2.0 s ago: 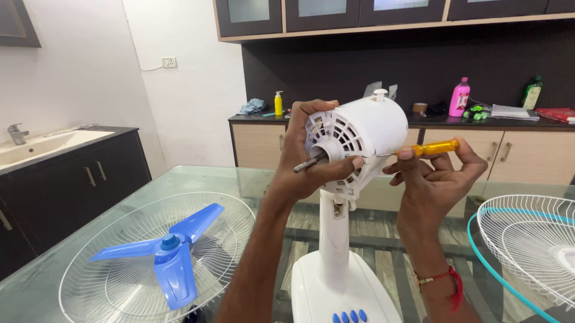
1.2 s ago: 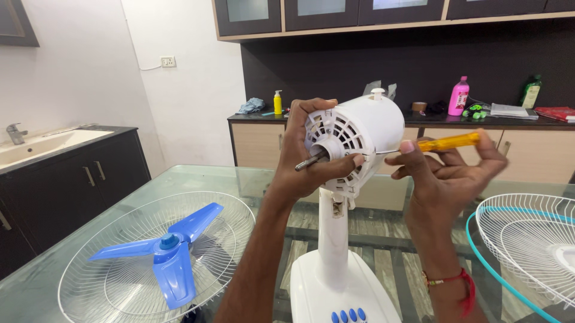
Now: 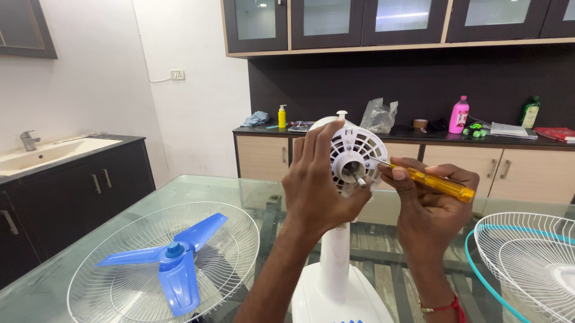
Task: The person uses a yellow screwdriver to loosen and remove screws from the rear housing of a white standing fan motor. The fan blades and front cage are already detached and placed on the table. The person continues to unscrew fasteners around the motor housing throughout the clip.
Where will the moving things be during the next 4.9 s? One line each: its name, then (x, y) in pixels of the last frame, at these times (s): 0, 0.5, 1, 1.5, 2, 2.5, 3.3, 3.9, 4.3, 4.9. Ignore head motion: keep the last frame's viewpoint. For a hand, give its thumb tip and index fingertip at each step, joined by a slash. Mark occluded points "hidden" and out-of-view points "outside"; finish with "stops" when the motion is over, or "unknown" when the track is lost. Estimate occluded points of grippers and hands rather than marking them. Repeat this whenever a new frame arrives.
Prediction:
yellow screwdriver: (426, 179) (421, 180) (412, 148) (413, 139) (407, 150) (405, 153) (410, 141) (413, 141) (413, 141) (410, 144)
left hand: (363, 184)/(335, 122) (337, 150)/(339, 130) (342, 141)/(340, 131) (346, 137)/(351, 127) (348, 136)/(349, 127) stops
right hand: (399, 170)/(431, 166) (396, 170)/(423, 165) (379, 145)/(424, 123) (380, 138)/(421, 128) (379, 146)/(415, 140) (377, 147)/(410, 147) (378, 138)/(413, 135) (385, 135)/(416, 134) (384, 137)/(416, 132) (376, 139)/(411, 139)

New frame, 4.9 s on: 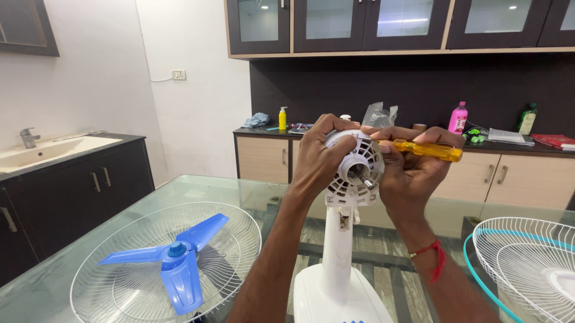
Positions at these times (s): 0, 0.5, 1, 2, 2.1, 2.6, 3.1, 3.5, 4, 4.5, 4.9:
yellow screwdriver: (415, 148) (416, 115) (378, 89) (354, 106) (353, 109) (346, 111) (348, 118) (352, 107) (346, 98) (346, 114) (348, 124)
left hand: (352, 140)/(353, 133) (355, 142)/(353, 131) (355, 142)/(330, 104) (349, 145)/(320, 101) (353, 141)/(316, 95) (349, 145)/(321, 100) (352, 146)/(326, 103) (355, 143)/(336, 103) (350, 145)/(331, 105) stops
right hand: (382, 142)/(416, 143) (402, 112)/(432, 97) (369, 93)/(392, 65) (347, 106)/(347, 101) (345, 111)/(349, 125) (341, 113)/(340, 120) (347, 113)/(344, 127) (348, 108)/(341, 104) (342, 103)/(347, 79) (342, 110)/(346, 120) (343, 114)/(342, 128)

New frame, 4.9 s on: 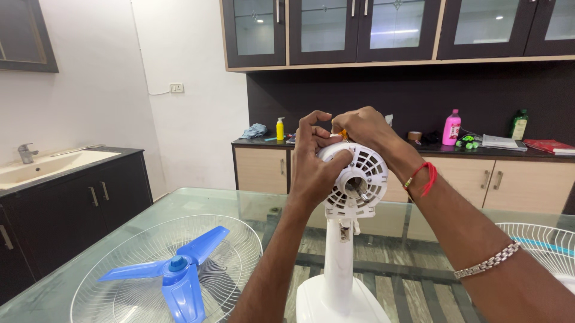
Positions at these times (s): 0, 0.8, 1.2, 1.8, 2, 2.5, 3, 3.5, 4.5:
yellow screwdriver: (344, 135) (351, 106) (407, 99) (417, 159) (418, 177) (404, 212) (371, 219) (375, 215) (378, 212)
left hand: (347, 155)/(327, 118) (350, 154)/(332, 122) (349, 152)/(337, 135) (342, 171)/(332, 143) (333, 186)/(320, 157) (336, 191)/(322, 166) (337, 196)/(323, 172) (335, 194)/(322, 171) (332, 194)/(320, 177)
right hand: (339, 125)/(338, 139) (345, 110)/(345, 92) (403, 94)/(437, 86) (412, 152)/(449, 155) (416, 173)/(450, 171) (388, 207)/(422, 209) (355, 215)/(370, 201) (360, 211)/(370, 204) (362, 207)/(375, 201)

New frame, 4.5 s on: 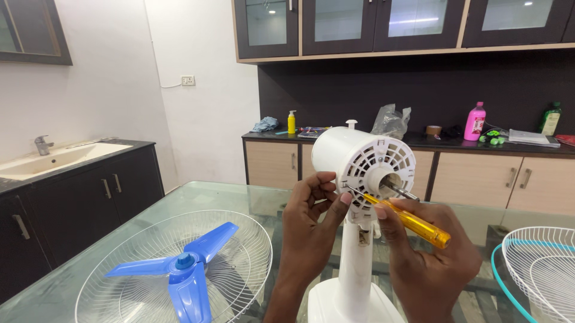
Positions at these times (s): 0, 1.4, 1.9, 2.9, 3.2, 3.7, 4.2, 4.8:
yellow screwdriver: (401, 217) (420, 210) (411, 214) (395, 218) (398, 223) (288, 181) (281, 187) (289, 182)
left hand: (349, 195)/(335, 177) (352, 198)/(342, 183) (351, 196)/(341, 182) (343, 197)/(334, 180) (369, 235)/(357, 196) (306, 193)/(295, 178) (292, 188)/(264, 174) (292, 180)/(272, 171)
right hand: (382, 212)/(397, 204) (402, 198)/(405, 198) (390, 202)/(401, 200) (375, 212)/(389, 204) (369, 223)/(388, 215) (358, 222)/(391, 179) (378, 202)/(408, 165) (357, 188)/(381, 134)

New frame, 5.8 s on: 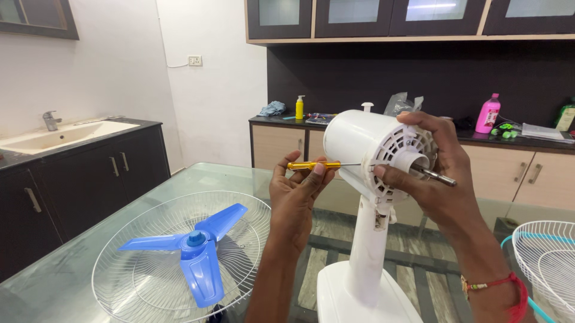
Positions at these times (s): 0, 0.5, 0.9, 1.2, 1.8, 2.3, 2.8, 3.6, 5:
yellow screwdriver: (320, 165) (322, 157) (324, 153) (320, 150) (329, 155) (326, 154) (330, 157) (319, 155) (329, 169)
left hand: (320, 167)/(301, 151) (324, 159)/(298, 142) (324, 155)/(300, 135) (324, 153)/(292, 131) (326, 154)/(315, 137) (325, 153)/(303, 139) (326, 154)/(314, 141) (326, 156)/(294, 141) (330, 168)/(306, 143)
right hand: (376, 174)/(399, 122) (374, 177)/(395, 124) (376, 176)/(395, 121) (376, 174)/(398, 121) (376, 174)/(396, 118) (375, 174)/(397, 118) (375, 174)/(394, 119) (376, 174)/(396, 119) (396, 191)/(430, 149)

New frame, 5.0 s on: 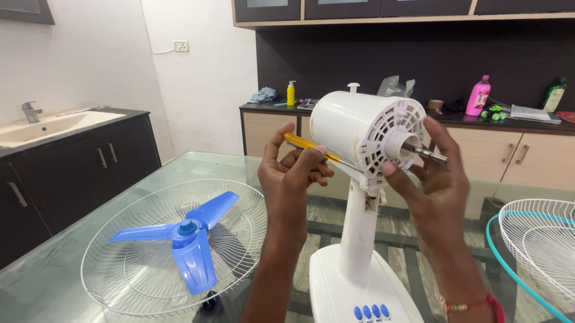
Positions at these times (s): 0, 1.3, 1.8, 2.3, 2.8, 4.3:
yellow screwdriver: (319, 152) (331, 180) (352, 193) (436, 182) (421, 199) (412, 210)
left hand: (319, 150)/(295, 126) (338, 189)/(336, 170) (368, 206)/(364, 179) (362, 186)/(351, 159) (364, 187)/(346, 166) (362, 186)/(357, 178)
right hand: (386, 173)/(421, 130) (394, 190)/(403, 175) (369, 203)/(377, 185) (410, 183)/(466, 160) (395, 195)/(455, 197) (388, 194)/(428, 215)

